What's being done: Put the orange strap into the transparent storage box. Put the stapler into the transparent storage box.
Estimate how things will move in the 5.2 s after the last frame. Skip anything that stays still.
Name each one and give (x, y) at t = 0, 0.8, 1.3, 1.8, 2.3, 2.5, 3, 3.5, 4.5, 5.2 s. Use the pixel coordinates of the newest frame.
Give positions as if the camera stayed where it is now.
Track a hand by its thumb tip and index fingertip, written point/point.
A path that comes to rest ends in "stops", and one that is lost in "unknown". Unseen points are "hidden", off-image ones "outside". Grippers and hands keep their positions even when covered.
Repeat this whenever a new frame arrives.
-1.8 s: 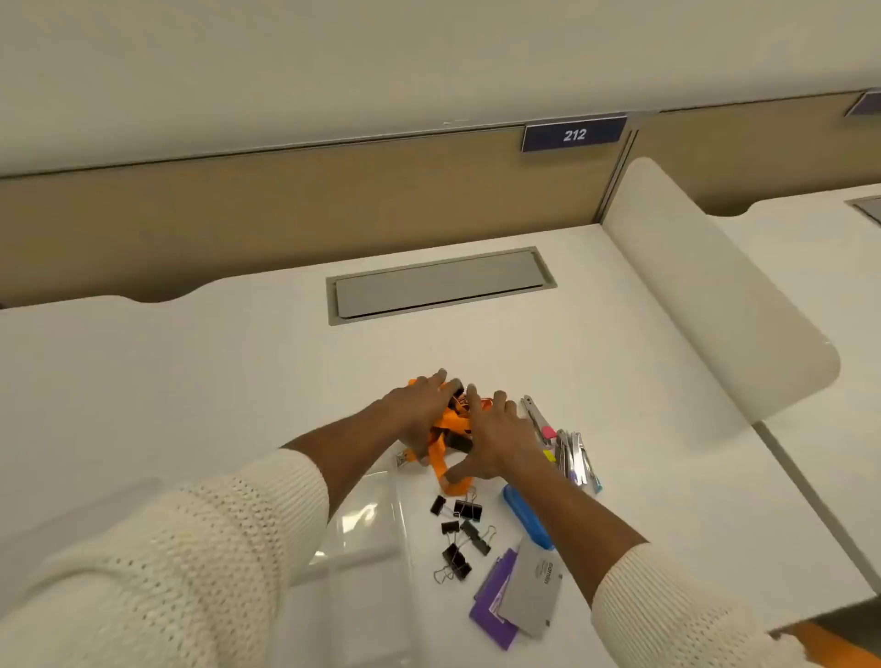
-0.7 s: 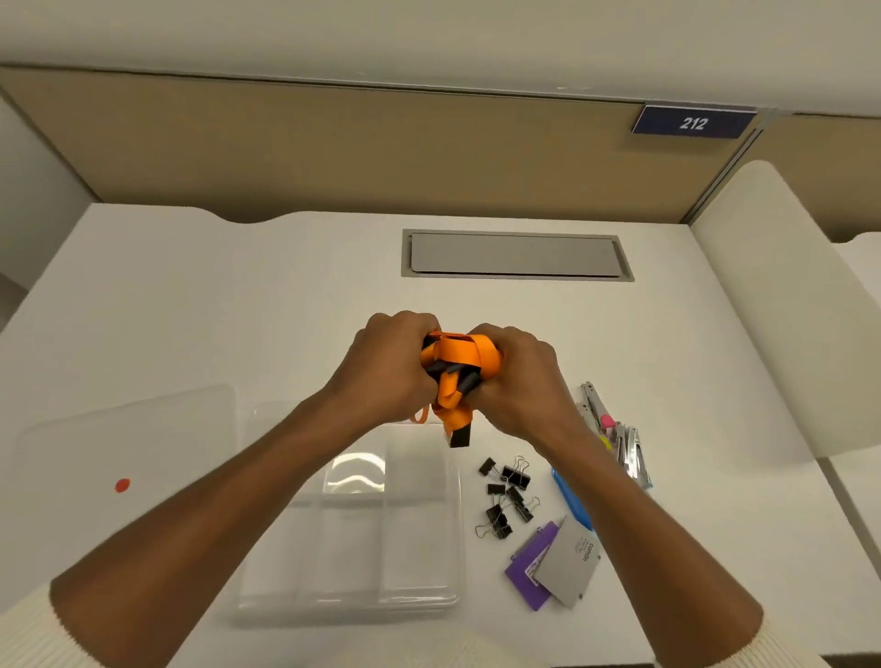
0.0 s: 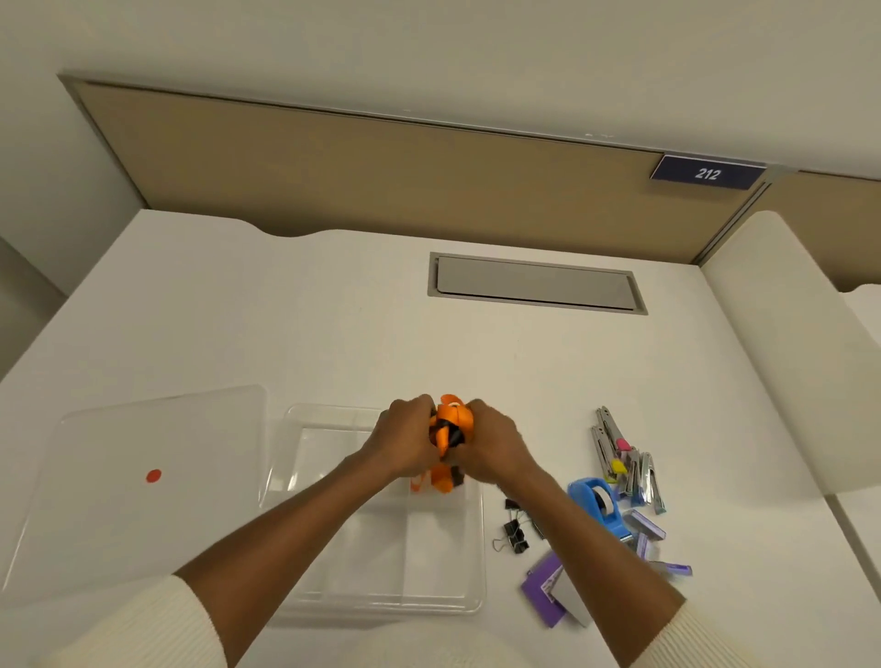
orange strap bundle: (449, 431) (441, 464) (446, 458) (441, 460) (444, 457) (455, 460) (448, 460) stops
metal staplers with pink and yellow tips: (611, 446) (611, 446) (611, 446) (611, 446) (611, 446) (611, 446) (611, 446) (618, 465) (471, 370) (421, 424)
metal staplers with blue and purple tips: (644, 481) (644, 481) (644, 481) (644, 481) (644, 481) (644, 481) (644, 481) (644, 466) (554, 411) (438, 451)
left hand: (443, 441)/(432, 428) (435, 469)/(431, 467) (436, 470)/(445, 444) (420, 454)/(424, 459) (417, 487)/(422, 482) (440, 449)/(432, 452) (601, 440)/(610, 412) (610, 444)/(618, 440) (478, 361)/(468, 370) (386, 457)/(386, 447)
right hand: (451, 454)/(460, 425) (461, 472)/(453, 474) (475, 494)/(452, 448) (464, 475)/(457, 477) (474, 480)/(457, 474) (518, 456)/(504, 439) (643, 482)/(671, 465) (620, 478)/(657, 462) (546, 417)/(558, 413) (426, 463)/(446, 457)

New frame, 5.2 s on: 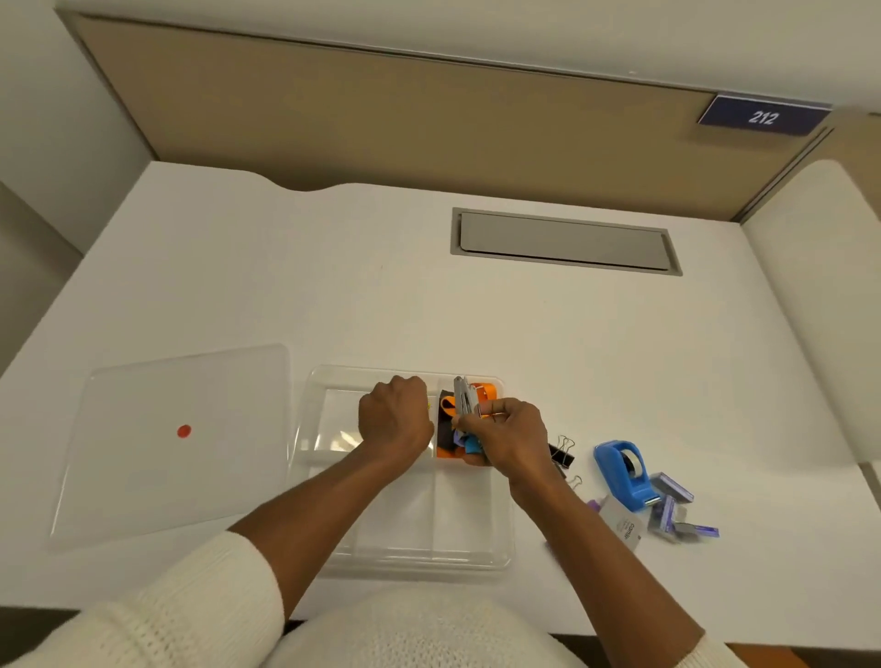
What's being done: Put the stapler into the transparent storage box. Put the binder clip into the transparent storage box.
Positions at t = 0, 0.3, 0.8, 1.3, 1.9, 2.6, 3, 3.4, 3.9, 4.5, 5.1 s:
metal staplers with pink and yellow tips: (448, 385) (426, 407) hidden hidden (421, 406) stops
metal staplers with blue and purple tips: (467, 412) (464, 414) (400, 418) (388, 421) (390, 405) stops
black binder clips: (563, 459) (563, 459) (563, 459) (563, 459) (563, 459) (552, 471) (553, 468) (554, 464) (554, 459) (552, 461) (587, 451)
left hand: (412, 417)/(412, 408) (409, 411)/(404, 405) (299, 407)/(279, 422) (296, 419)/(284, 427) (301, 416)/(282, 428) (546, 440)/(579, 423) (532, 470)/(571, 441) (544, 466)/(569, 440) (545, 441)/(558, 429) (535, 450)/(548, 436) (550, 441)/(563, 429)
right hand: (455, 423)/(475, 418) (452, 428)/(473, 418) (396, 425)/(421, 419) (391, 427)/(396, 407) (418, 440)/(417, 421) (519, 493)/(566, 469) (546, 480)/(569, 457) (544, 475)/(572, 458) (556, 466)/(570, 463) (551, 475)/(567, 459) (611, 452)/(623, 444)

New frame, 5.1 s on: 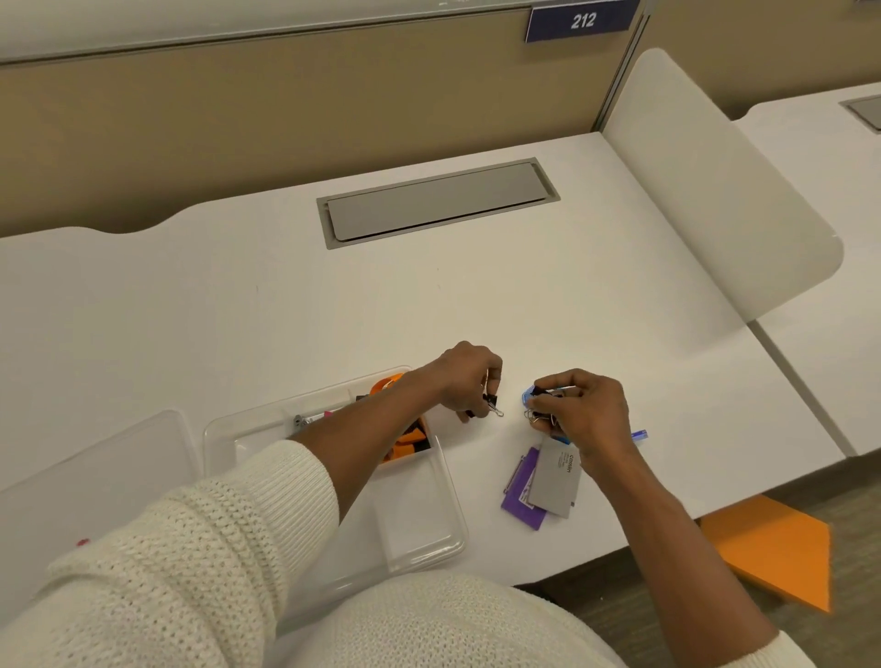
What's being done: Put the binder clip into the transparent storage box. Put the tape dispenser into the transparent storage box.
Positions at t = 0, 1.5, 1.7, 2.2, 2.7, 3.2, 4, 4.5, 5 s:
black binder clips: (512, 405) (258, 475) (255, 479) (251, 473) (262, 462) stops
blue tape dispenser: (531, 401) (531, 401) (531, 401) (531, 401) (531, 401) (554, 407) (535, 387) (422, 465) (408, 502)
left hand: (474, 410)/(483, 393) (215, 491)/(200, 476) (221, 507)/(194, 501) (218, 511)/(197, 519) (379, 456)/(359, 445) (522, 432)/(526, 376) (502, 387)/(526, 357) (375, 469)/(363, 413) (380, 563)/(335, 478)
right hand: (527, 401)/(536, 390) (257, 457)/(251, 453) (251, 459)/(248, 457) (247, 457)/(253, 448) (455, 436)/(460, 424) (558, 425)/(574, 396) (525, 406)/(546, 369) (412, 481)/(443, 454) (392, 510)/(423, 488)

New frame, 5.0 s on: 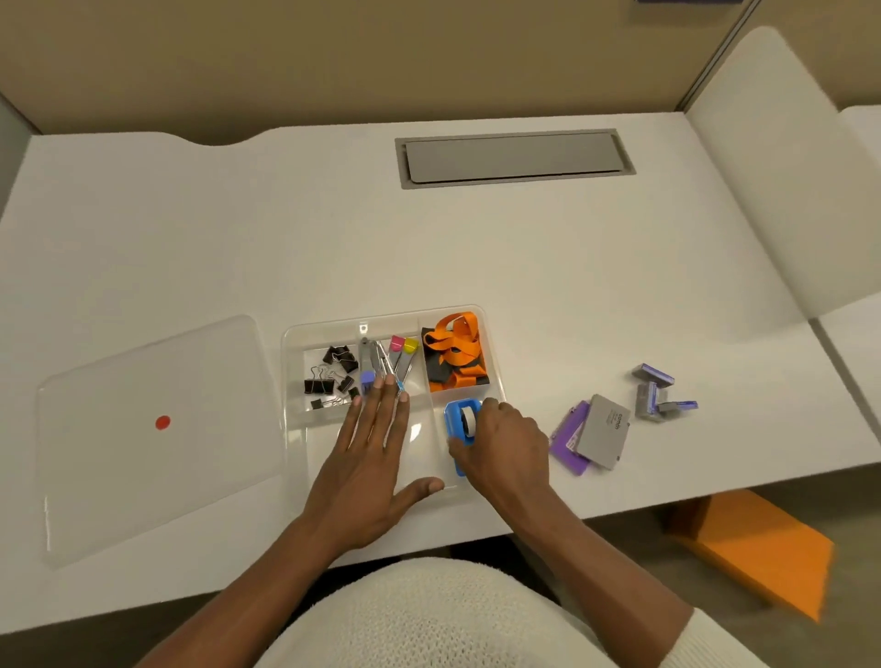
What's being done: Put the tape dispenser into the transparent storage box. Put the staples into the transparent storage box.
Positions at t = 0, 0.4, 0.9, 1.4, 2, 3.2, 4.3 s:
small purple and white staple boxes: (658, 394) (658, 394) (652, 397) (643, 406) (655, 397) (643, 389) (410, 434)
left hand: (440, 474)/(402, 395) (441, 476)/(404, 395) (551, 413)/(517, 386) (649, 408)/(668, 375) (645, 370)/(657, 355) (603, 362)/(605, 357) (398, 448)/(383, 441)
right hand: (450, 433)/(479, 419) (449, 435)/(476, 424) (636, 399)/(692, 389) (651, 410)/(675, 387) (666, 414)/(689, 383) (658, 400)/(678, 377) (400, 450)/(412, 411)

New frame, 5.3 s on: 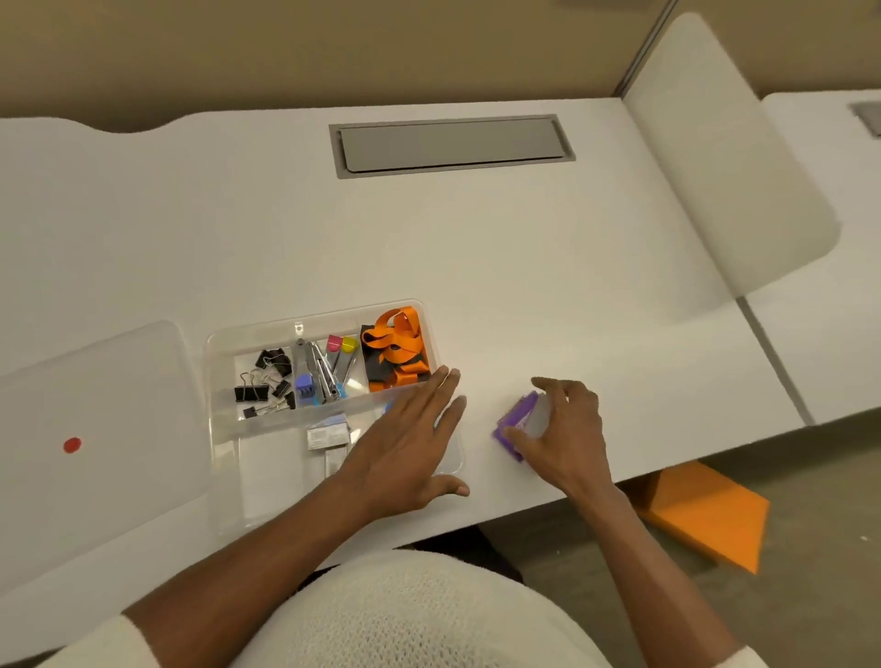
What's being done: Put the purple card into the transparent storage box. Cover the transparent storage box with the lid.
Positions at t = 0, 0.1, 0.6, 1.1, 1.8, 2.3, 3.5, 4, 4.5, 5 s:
purple and grey cards: (524, 421) (524, 425) (524, 412) (511, 409) (274, 461) (255, 480) (273, 481) stops
transparent lid with red dot: (72, 445) (72, 445) (72, 445) (72, 445) (72, 445) (72, 445) (72, 445) (68, 445) (18, 460) (155, 377)
left hand: (474, 480)/(462, 389) (480, 487)/(469, 395) (458, 471)/(457, 400) (468, 486)/(451, 389) (218, 486)/(207, 481) (211, 488)/(209, 496) outside outside outside (75, 411)/(7, 417)
right hand: (498, 429)/(534, 378) (501, 454)/(535, 383) (504, 422)/(543, 372) (487, 427)/(521, 386) (252, 512)/(231, 442) (237, 523)/(222, 451) (130, 477)/(140, 438) (129, 467)/(158, 397) (76, 470)/(118, 412) (180, 396)/(234, 329)

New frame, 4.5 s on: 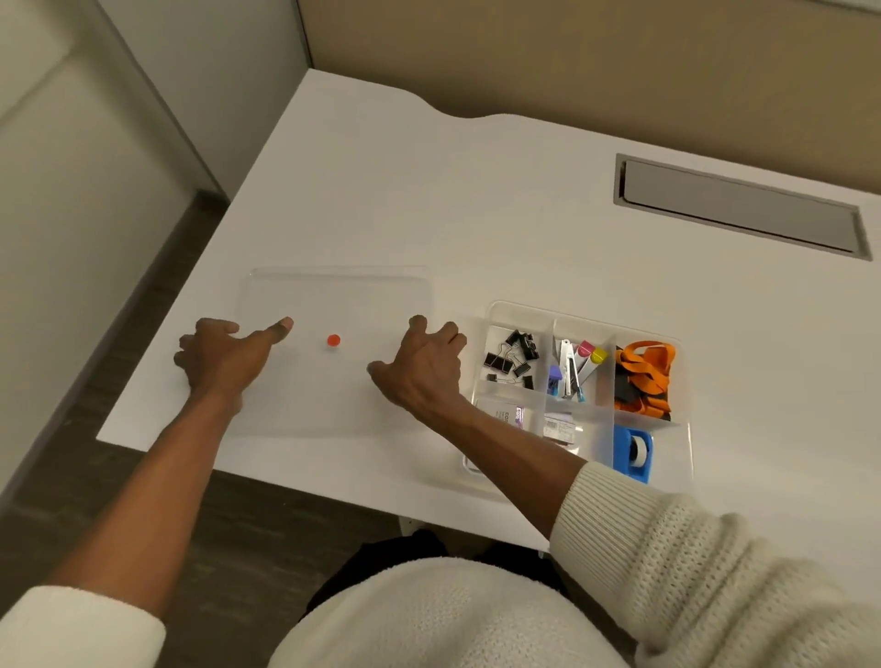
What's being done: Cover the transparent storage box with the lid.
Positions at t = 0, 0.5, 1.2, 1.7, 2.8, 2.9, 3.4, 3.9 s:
transparent lid with red dot: (333, 340) (473, 321) (587, 398) (590, 401) (579, 402) (582, 402) stops
left hand: (292, 319)/(239, 328) (425, 324)/(371, 308) (555, 430)/(507, 382) (566, 414)/(512, 341) (558, 416)/(518, 331) (561, 415)/(519, 331) (562, 429)/(521, 311) (563, 426)/(524, 315)
right hand: (379, 367)/(414, 335) (510, 346)/(563, 308) (620, 445)/(674, 408) (640, 424)/(694, 383) (594, 413)/(645, 357) stops

